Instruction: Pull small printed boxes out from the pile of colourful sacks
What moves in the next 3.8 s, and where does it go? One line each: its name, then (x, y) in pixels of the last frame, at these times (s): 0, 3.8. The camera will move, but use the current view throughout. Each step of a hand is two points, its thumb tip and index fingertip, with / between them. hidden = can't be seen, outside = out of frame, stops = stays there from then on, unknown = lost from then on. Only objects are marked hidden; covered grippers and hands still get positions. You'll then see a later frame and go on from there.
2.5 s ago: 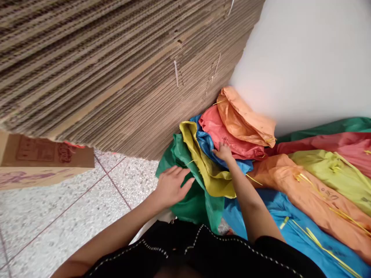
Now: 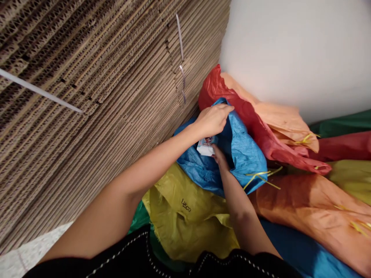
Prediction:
blue sack: (229, 154) (208, 175)
left hand: (225, 116)/(234, 109) (210, 153)/(209, 153)

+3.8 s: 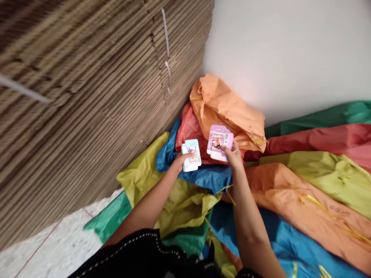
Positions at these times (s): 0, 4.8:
right hand: (221, 145)/(227, 137) (186, 195)/(190, 179)

